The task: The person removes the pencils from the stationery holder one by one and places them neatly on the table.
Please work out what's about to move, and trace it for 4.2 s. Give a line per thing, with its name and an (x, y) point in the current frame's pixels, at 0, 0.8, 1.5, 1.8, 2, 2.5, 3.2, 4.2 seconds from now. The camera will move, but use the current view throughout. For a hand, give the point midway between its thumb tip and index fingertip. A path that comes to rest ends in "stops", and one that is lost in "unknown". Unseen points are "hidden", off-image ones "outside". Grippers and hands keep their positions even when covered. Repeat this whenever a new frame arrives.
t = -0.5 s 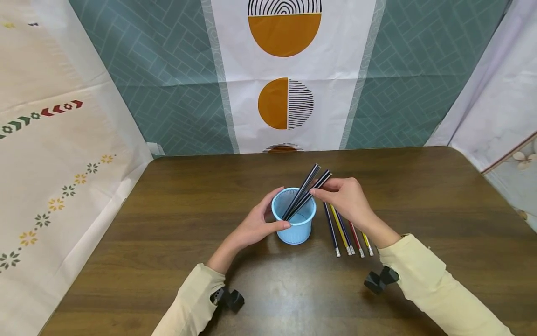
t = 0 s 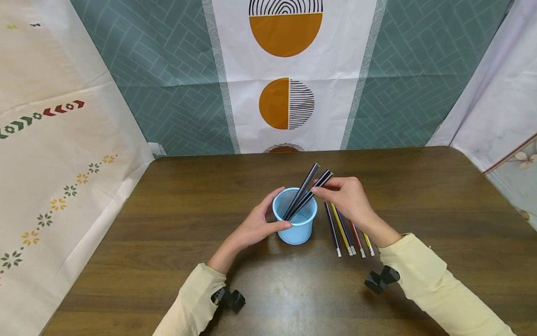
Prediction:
black striped pencil: (310, 196) (313, 195) (315, 194) (317, 191) (320, 188) (326, 181) (344, 166) (343, 188)
right hand: (312, 189) (319, 189) (322, 186) (324, 182) (328, 179) (335, 168) (353, 151) (342, 165)

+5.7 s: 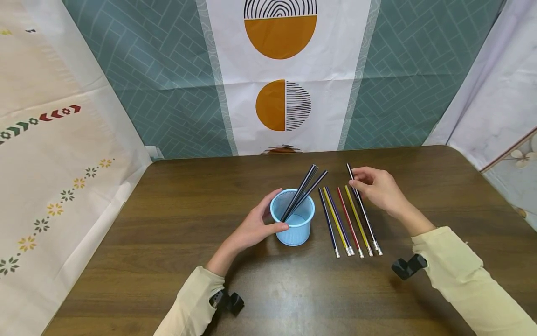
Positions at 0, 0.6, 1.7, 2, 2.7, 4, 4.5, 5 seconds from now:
black striped pencil: (362, 207) (370, 213) (374, 221) stops
right hand: (349, 178) (356, 184) (362, 195) (362, 195) (364, 195) (322, 192) (310, 194) (305, 194)

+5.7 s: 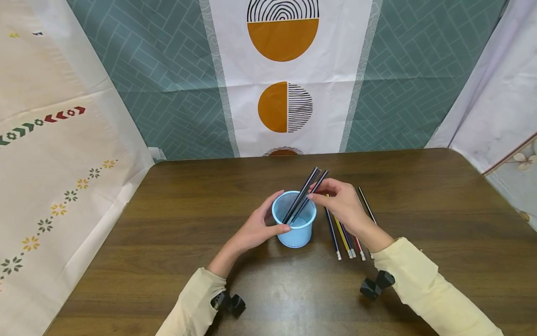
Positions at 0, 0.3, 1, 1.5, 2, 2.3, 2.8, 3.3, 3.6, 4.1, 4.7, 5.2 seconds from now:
dark blue pencil: (309, 197) (311, 194) (312, 188) (318, 177) (333, 165) (336, 168) (342, 177) (353, 188) (359, 196) (366, 202) (377, 208) (383, 214)
right hand: (307, 193) (310, 189) (310, 183) (317, 172) (332, 159) (334, 159) (338, 166) (347, 171) (351, 176) (357, 182) (367, 189) (372, 196)

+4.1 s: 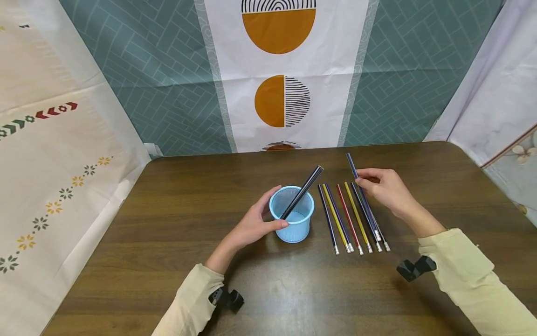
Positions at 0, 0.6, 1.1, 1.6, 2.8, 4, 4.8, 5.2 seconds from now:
dark blue pencil: (363, 197) (375, 203) (380, 209) (384, 213) (380, 217) (373, 211) stops
right hand: (355, 177) (365, 184) (370, 191) (373, 195) (372, 197) (352, 193) (322, 188) (312, 187)

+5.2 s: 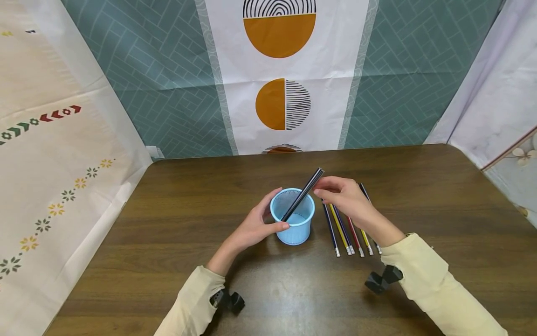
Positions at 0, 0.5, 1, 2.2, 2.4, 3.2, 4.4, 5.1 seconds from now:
black striped pencil: (304, 195) (304, 195) (304, 195) (317, 191) (321, 187) (339, 162) (370, 192) (394, 204)
right hand: (313, 189) (308, 189) (309, 188) (322, 180) (323, 176) (343, 149) (367, 171) (384, 181)

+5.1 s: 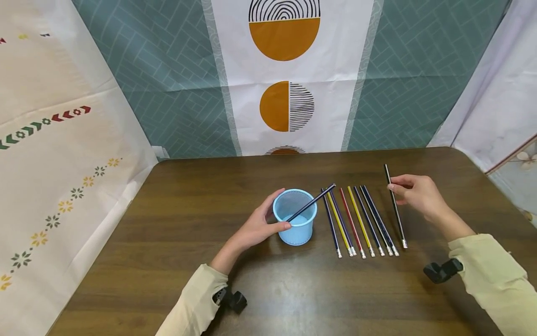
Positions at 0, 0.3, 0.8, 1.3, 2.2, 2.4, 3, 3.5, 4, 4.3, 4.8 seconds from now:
black striped pencil: (396, 206) (401, 211) (403, 221) (395, 219) (389, 222) stops
right hand: (387, 183) (390, 188) (391, 198) (383, 197) (377, 200) (377, 200) (368, 194) (346, 198) (326, 200) (315, 199) (310, 202)

